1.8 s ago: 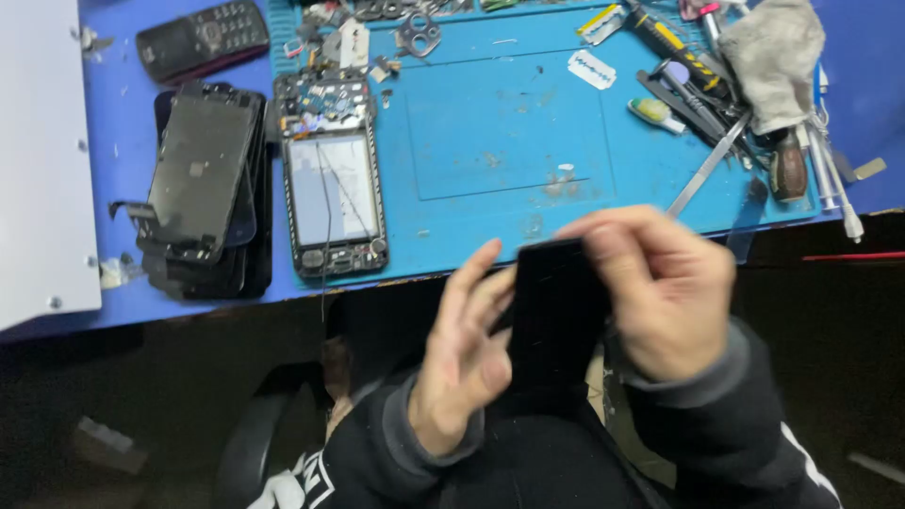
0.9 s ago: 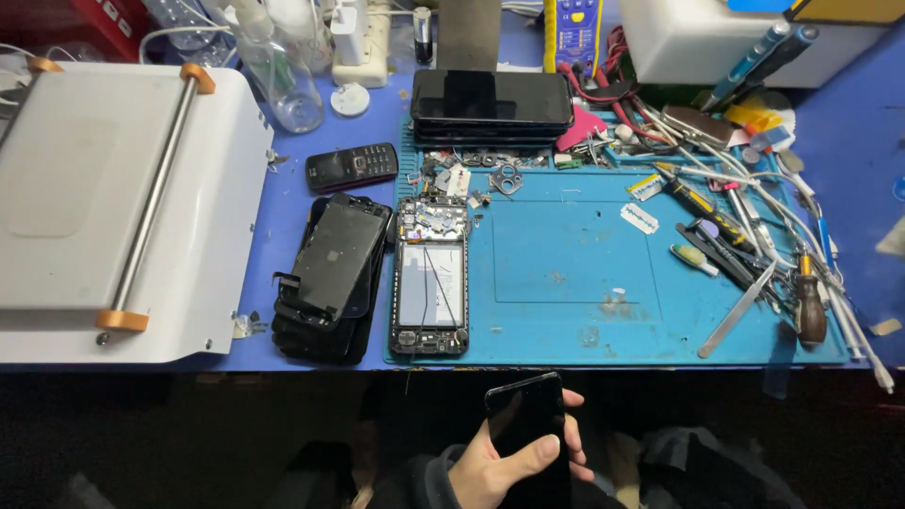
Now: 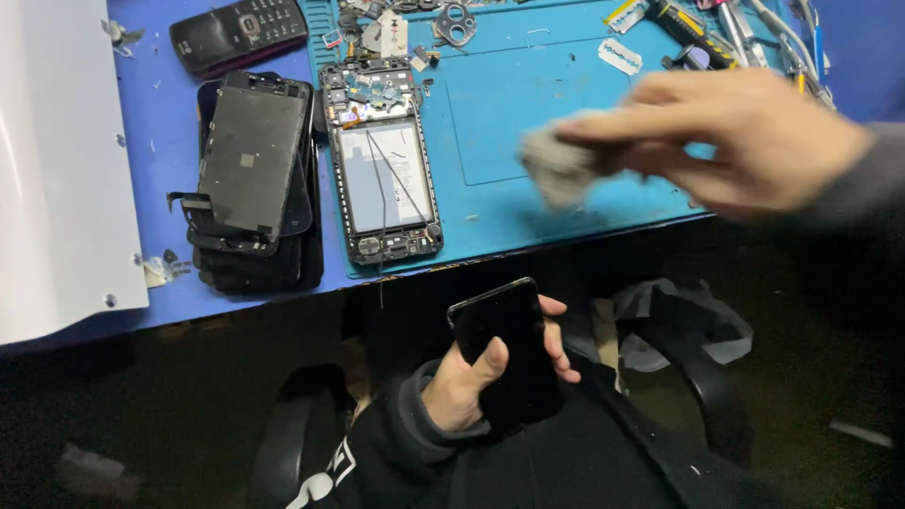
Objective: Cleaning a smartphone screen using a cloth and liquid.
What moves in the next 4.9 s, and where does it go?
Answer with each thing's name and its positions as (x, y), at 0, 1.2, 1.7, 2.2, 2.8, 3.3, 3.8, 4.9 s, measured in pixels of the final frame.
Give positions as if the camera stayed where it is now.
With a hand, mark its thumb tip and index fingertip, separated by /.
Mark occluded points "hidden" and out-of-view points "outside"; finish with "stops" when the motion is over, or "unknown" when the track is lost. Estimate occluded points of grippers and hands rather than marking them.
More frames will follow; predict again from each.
black smartphone screen panel: (508, 356) (492, 350) (520, 367) (508, 232) (600, 223) (582, 311) (554, 154) (551, 165)
grey-white cleaning cloth: (563, 163) (815, 296) (619, 136) outside (858, 53) (858, 53) (858, 53) outside
left hand: (491, 343)/(555, 305) (500, 339)/(545, 296) (532, 357)/(577, 317) (525, 188)/(554, 132) (542, 72)/(606, 75) (597, 153)/(675, 175) (491, 239)/(532, 209) (561, 311)/(586, 276)
right hand: (659, 189)/(575, 158) (875, 260)/(772, 258) (699, 157)/(630, 114) outside (865, 73)/outside (690, 282)/(623, 213) (631, 204)/(636, 79) (831, 200)/(857, 152)

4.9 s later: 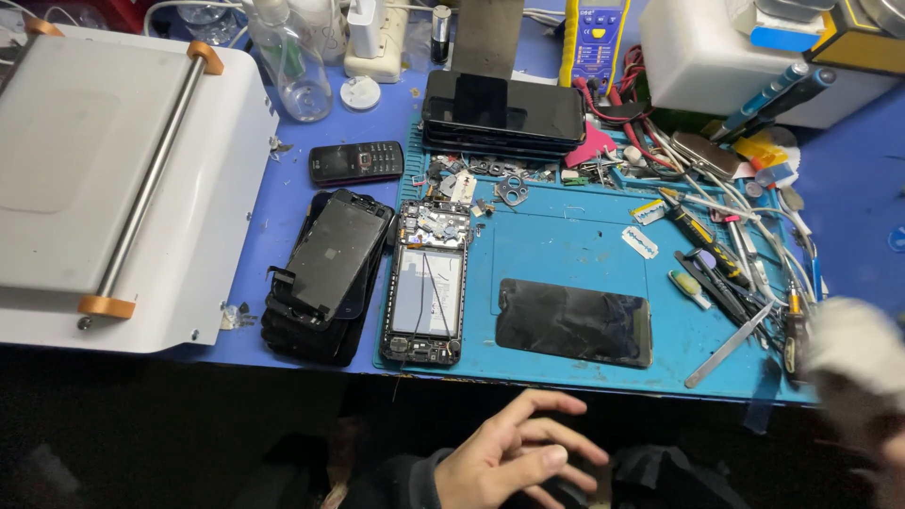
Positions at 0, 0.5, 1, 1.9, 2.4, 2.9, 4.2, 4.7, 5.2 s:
grey-white cleaning cloth: (853, 365) (579, 466) (482, 429) outside outside outside outside outside (213, 508)
clear spray bottle: (294, 68) (294, 68) (294, 68) (294, 68) (335, 86) outside outside (239, 112) (163, 119)
left hand: (556, 447)/(583, 422) (507, 462)/(552, 406) (486, 470)/(491, 452) outside outside/(275, 468) (154, 506)/(290, 440) (214, 495)/(324, 436) (170, 470)/(282, 408) (223, 469)/(315, 425)
right hand: (792, 409)/(806, 374) (616, 434)/(611, 412) (522, 490)/(519, 442) (343, 113)/(360, 28) (353, 17)/(367, 22) outside/(374, 456) outside/(400, 396) (349, 29)/(369, 47) unknown

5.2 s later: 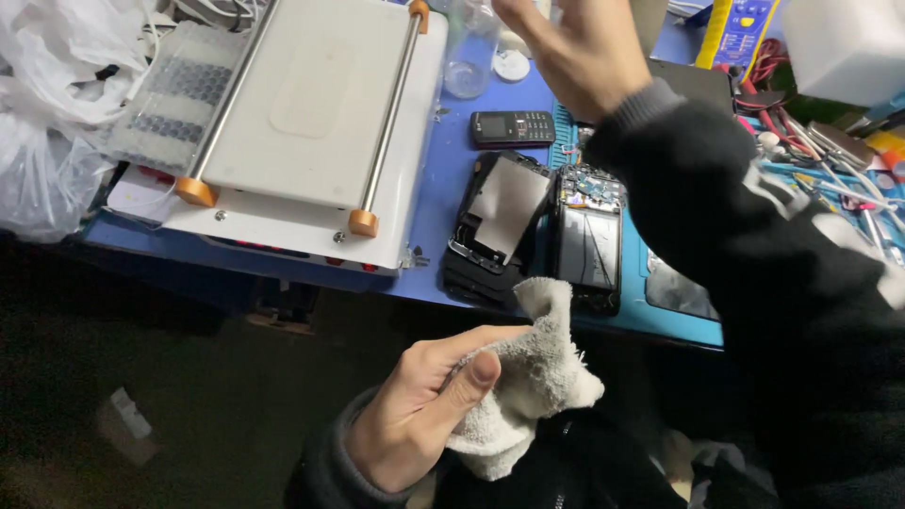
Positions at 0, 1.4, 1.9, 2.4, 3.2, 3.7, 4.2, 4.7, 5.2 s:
grey-white cleaning cloth: (523, 379) (875, 415) outside outside (869, 354) (810, 308) (791, 320) (798, 310) (789, 283)
left hand: (496, 358)/(539, 339) (814, 439)/(811, 399) (814, 393)/(829, 354) (750, 341)/(768, 257) (766, 342)/(774, 274) (754, 334)/(755, 325) stops

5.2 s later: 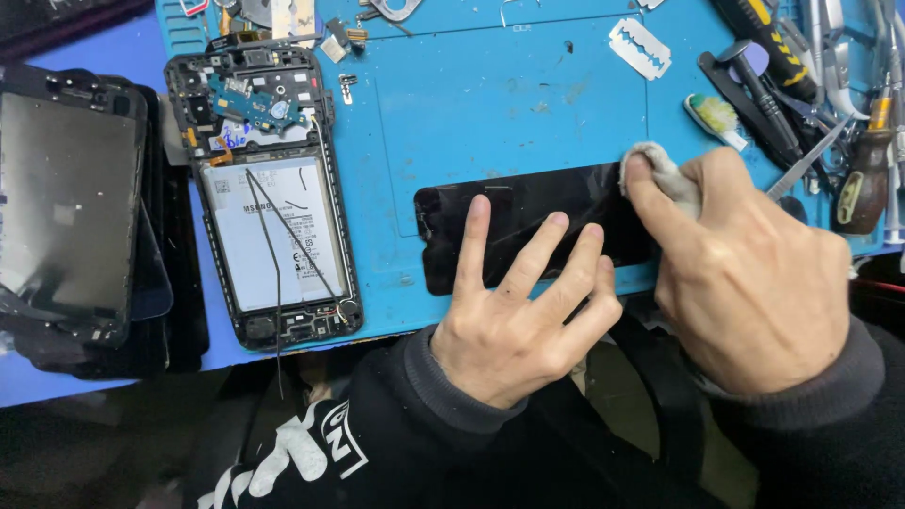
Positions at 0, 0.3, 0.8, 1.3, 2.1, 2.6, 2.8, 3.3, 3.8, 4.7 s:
grey-white cleaning cloth: (665, 178) (651, 200) (678, 196) (667, 185) (692, 172) (687, 169) (696, 170) (677, 180) (647, 177) (665, 189)
right hand: (669, 242)/(630, 175) (672, 239)/(633, 178) (673, 242)/(635, 178) (666, 241)/(623, 182) (688, 203)/(635, 165) (685, 198)/(632, 160) (690, 203)/(637, 162) (671, 211)/(619, 171) (655, 206)/(604, 169) (643, 216)/(599, 180)

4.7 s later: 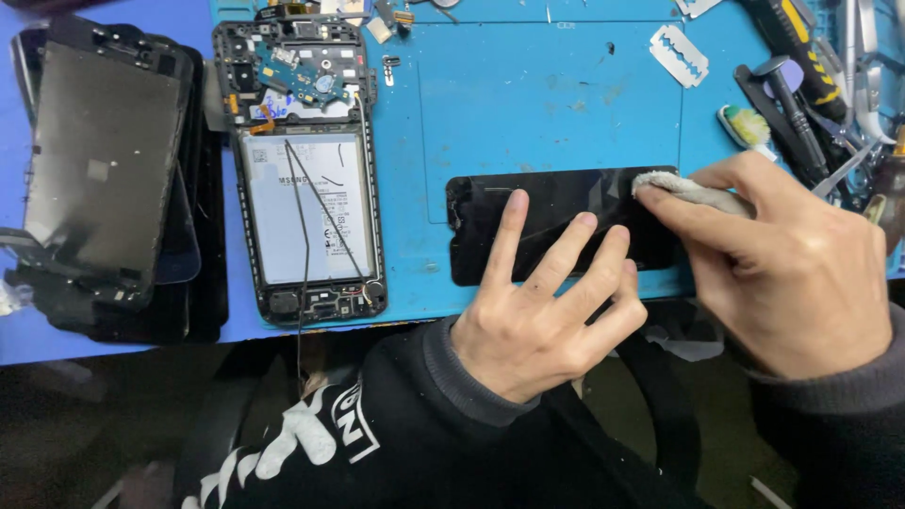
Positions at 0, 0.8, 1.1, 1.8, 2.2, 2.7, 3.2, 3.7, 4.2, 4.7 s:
grey-white cleaning cloth: (693, 192) (668, 192) (655, 189) (633, 204) (671, 248) (649, 235) (634, 215) (634, 204) (620, 211) (608, 205)
left hand: (612, 292)/(611, 279) (603, 308)/(609, 291) (586, 318)/(606, 287) (585, 312)/(604, 288) (584, 314)/(604, 288) (586, 323)/(601, 291) (578, 325)/(593, 295) (576, 324)/(594, 291) (582, 333)/(597, 299) (578, 329)/(597, 299)
right hand: (668, 220)/(627, 181) (668, 229)/(625, 188) (668, 241)/(632, 199) (656, 257)/(608, 215) (662, 271)/(612, 229) (649, 256)/(594, 214) (626, 243)/(574, 204) (624, 235)/(576, 197) (609, 241)/(563, 198) (618, 245)/(561, 197)

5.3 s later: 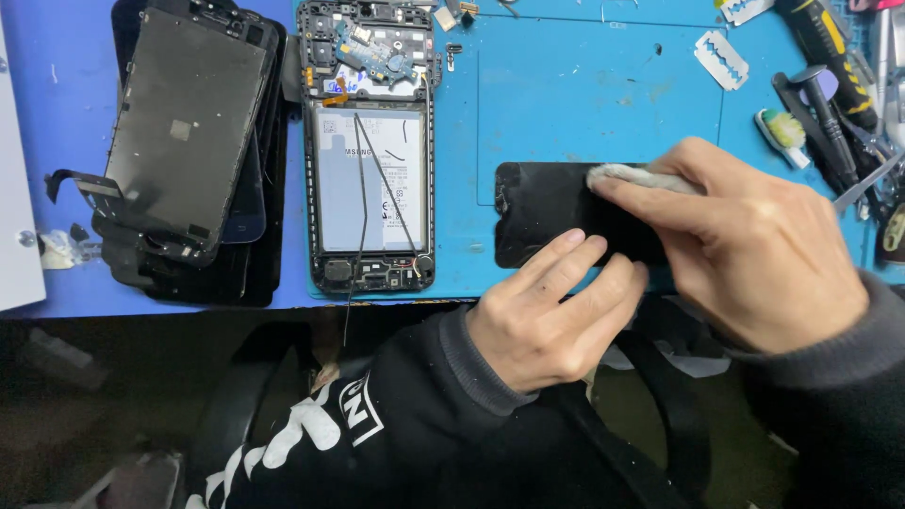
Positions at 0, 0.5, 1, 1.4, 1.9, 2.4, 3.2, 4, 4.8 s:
grey-white cleaning cloth: (642, 180) (627, 177) (616, 185) (763, 322) (564, 461) (449, 463) (374, 468) outside (308, 497)
left hand: (619, 303)/(630, 273) (611, 308)/(624, 283) (610, 306)/(626, 279) (618, 324)/(649, 285) (579, 507)/(569, 470) (457, 468)/(451, 436) (372, 463)/(366, 438) outside/(296, 502) (284, 453)/(317, 459)
right hand: (650, 216)/(598, 168) (642, 212)/(591, 169) (646, 231)/(600, 191) (739, 361)/(743, 323) (621, 458)/(621, 433) (400, 199)/(342, 78) unknown

